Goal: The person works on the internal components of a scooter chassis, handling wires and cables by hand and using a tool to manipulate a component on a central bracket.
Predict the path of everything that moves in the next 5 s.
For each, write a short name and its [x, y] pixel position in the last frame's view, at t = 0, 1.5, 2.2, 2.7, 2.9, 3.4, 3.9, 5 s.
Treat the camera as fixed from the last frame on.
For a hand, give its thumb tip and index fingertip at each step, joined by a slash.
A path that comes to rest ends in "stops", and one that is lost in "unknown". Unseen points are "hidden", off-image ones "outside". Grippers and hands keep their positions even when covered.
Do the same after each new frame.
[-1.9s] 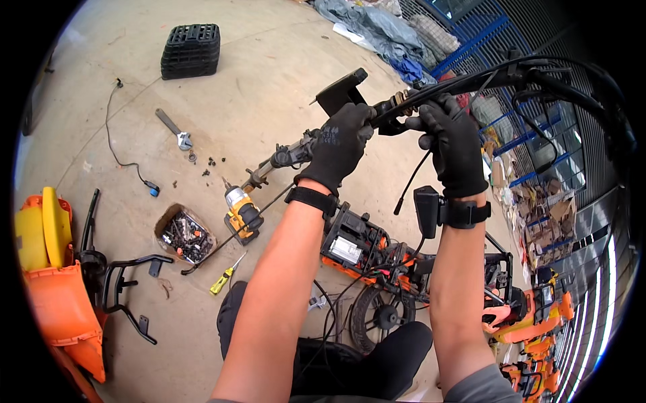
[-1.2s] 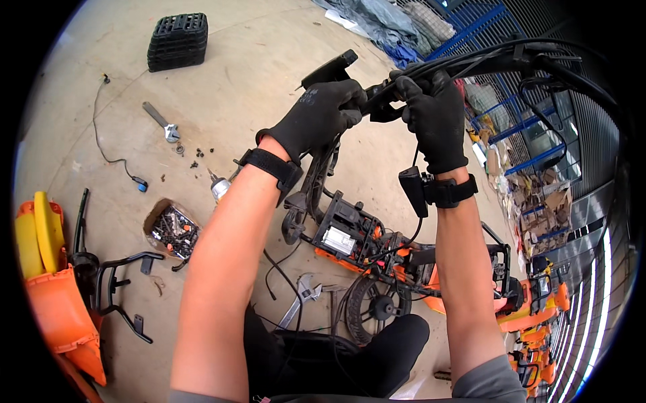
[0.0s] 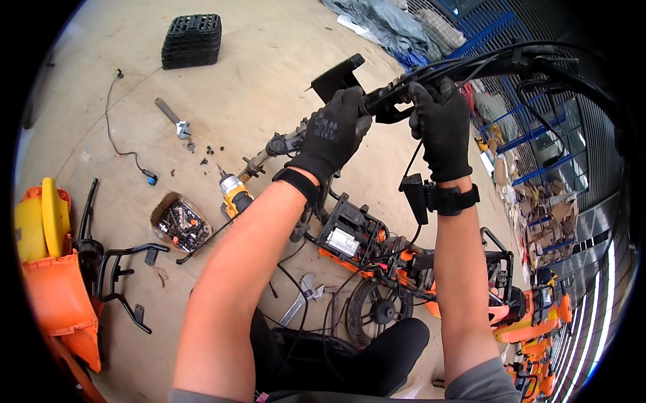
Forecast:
black cable bundle: [382, 99] [327, 107] [323, 111] [321, 110] [343, 100] [341, 101] [341, 112] [340, 114]
left hand: [365, 118]/[360, 93] [308, 153]/[299, 137] [335, 137]/[321, 130] [329, 128]/[318, 120] [355, 112]/[343, 99] [354, 108]/[344, 99] [350, 107]/[346, 94] [351, 117]/[342, 102]
right hand: [415, 86]/[414, 84] [403, 248]/[399, 234] [367, 287]/[366, 274] [368, 286]/[366, 273] [364, 288]/[364, 274] [361, 288]/[359, 276] stops

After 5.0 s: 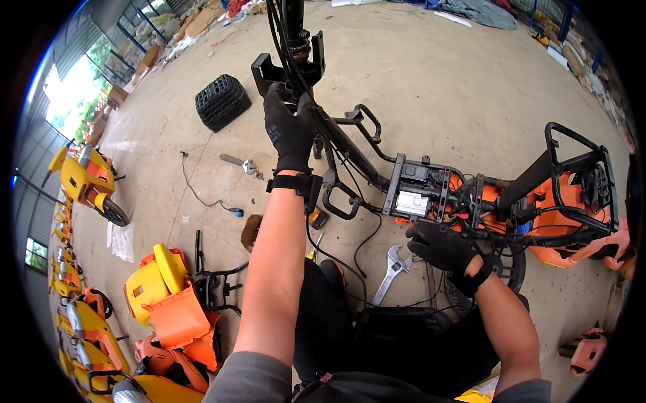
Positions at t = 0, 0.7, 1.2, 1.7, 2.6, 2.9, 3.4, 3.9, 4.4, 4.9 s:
black cable bundle: [306, 97] [306, 101] [303, 119] [303, 119] [300, 117] [298, 119] [303, 125] stops
left hand: [307, 95]/[289, 91] [304, 96]/[291, 90] [298, 146]/[294, 150] [319, 150]/[317, 153] [321, 146]/[320, 149] [318, 135]/[315, 138] [319, 136]/[319, 139] [319, 136]/[318, 138] [327, 136]/[331, 137] [321, 149]/[313, 154]
right hand: [412, 249]/[412, 233] [410, 249]/[412, 236] [409, 245]/[411, 233] [408, 248]/[409, 236] [338, 173]/[339, 177] [338, 184]/[336, 183] [342, 181]/[339, 180] [347, 185]/[341, 181] [351, 180]/[351, 180] [359, 185]/[363, 182]

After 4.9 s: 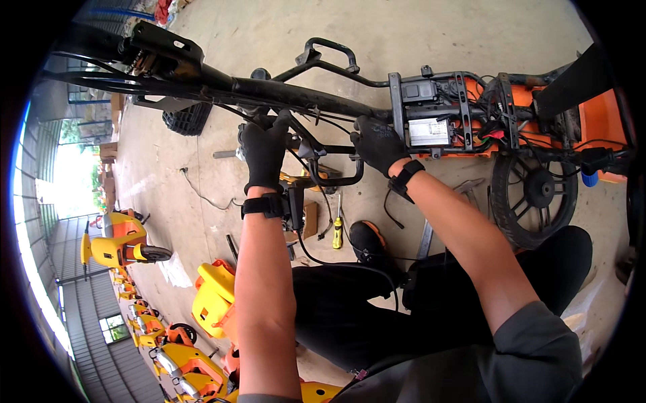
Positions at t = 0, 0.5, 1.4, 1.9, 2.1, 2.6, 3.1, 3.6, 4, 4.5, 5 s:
left hand: [286, 117]/[282, 125] [297, 118]/[303, 117] [302, 120]/[306, 119] [302, 120]/[305, 120] [301, 119]/[303, 120] [302, 119]/[304, 118] [302, 119]/[304, 116] [302, 119]/[308, 116] [304, 118]/[308, 116] [303, 122]/[310, 114] [310, 128]/[314, 123]
right hand: [355, 133]/[359, 126] [331, 124]/[324, 90] [322, 115]/[315, 85] [321, 126]/[312, 85] [315, 124]/[315, 85] [314, 117]/[319, 88] [372, 116]/[378, 99] [372, 137]/[373, 133] [320, 119]/[317, 92] [323, 110]/[312, 88] [317, 115]/[310, 88]

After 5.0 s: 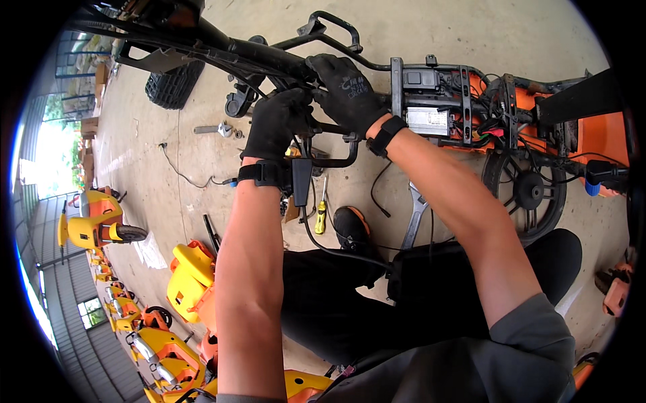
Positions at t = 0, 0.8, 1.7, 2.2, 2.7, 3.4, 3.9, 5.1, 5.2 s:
black cable bundle: [252, 68] [253, 65] [258, 65] [255, 65] [260, 64] [258, 66] [266, 65] [272, 64] [272, 64]
left hand: [306, 104]/[310, 98] [301, 84]/[299, 83] [303, 80]/[303, 80] [300, 84]/[300, 84] [301, 83]/[301, 79] [300, 89]/[303, 88] [305, 91]/[307, 91] stops
right hand: [315, 91]/[310, 61] [316, 89]/[313, 59] [312, 83]/[314, 63] [313, 88]/[315, 52] [309, 81]/[314, 61] [315, 83]/[320, 93] [316, 82]/[319, 90] [328, 85]/[327, 89] [327, 85]/[326, 89]

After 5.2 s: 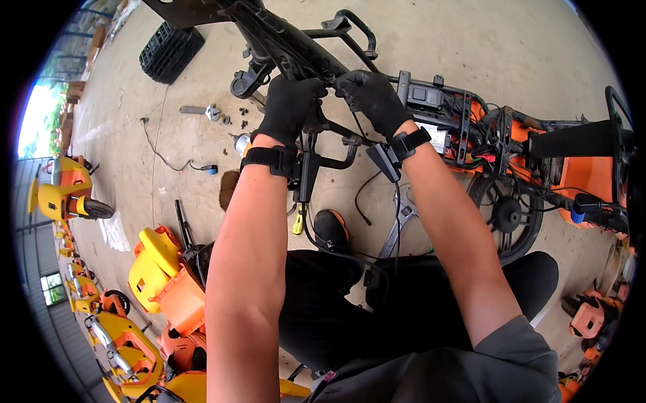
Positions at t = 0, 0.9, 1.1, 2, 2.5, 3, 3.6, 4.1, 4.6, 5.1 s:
right hand: [339, 84]/[336, 88] [327, 94]/[330, 93] [328, 88]/[326, 86] [335, 81]/[334, 91] [333, 84]/[340, 95] [336, 84]/[353, 66] [342, 77]/[346, 69] [344, 77]/[350, 74] [350, 75]/[350, 70] [348, 80]/[350, 78]

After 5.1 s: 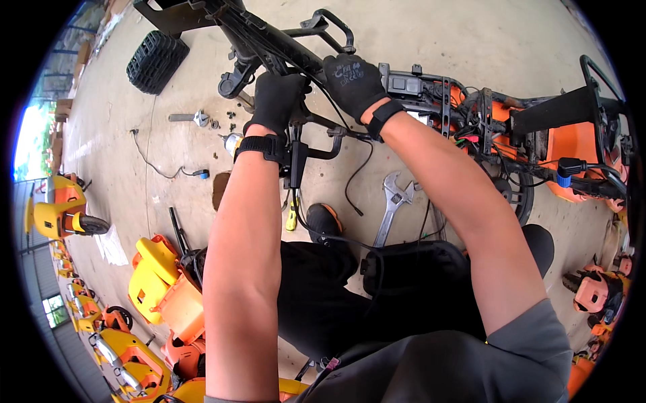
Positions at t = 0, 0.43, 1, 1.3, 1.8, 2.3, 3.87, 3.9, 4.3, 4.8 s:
left hand: [302, 78]/[305, 84] [306, 76]/[308, 82] [311, 68]/[311, 75] [309, 72]/[310, 77] [309, 69]/[310, 77] [305, 71]/[304, 77] [293, 72]/[293, 67] [293, 72]/[293, 67] [292, 74]/[294, 73] [291, 74]/[294, 73]
right hand: [332, 72]/[333, 71] [334, 79]/[335, 77] [340, 81]/[333, 69] [334, 65]/[327, 57] [324, 80]/[319, 62] [320, 79]/[322, 68] [309, 83]/[320, 50] [309, 82]/[319, 49] [307, 78]/[316, 57] [313, 72]/[320, 57]

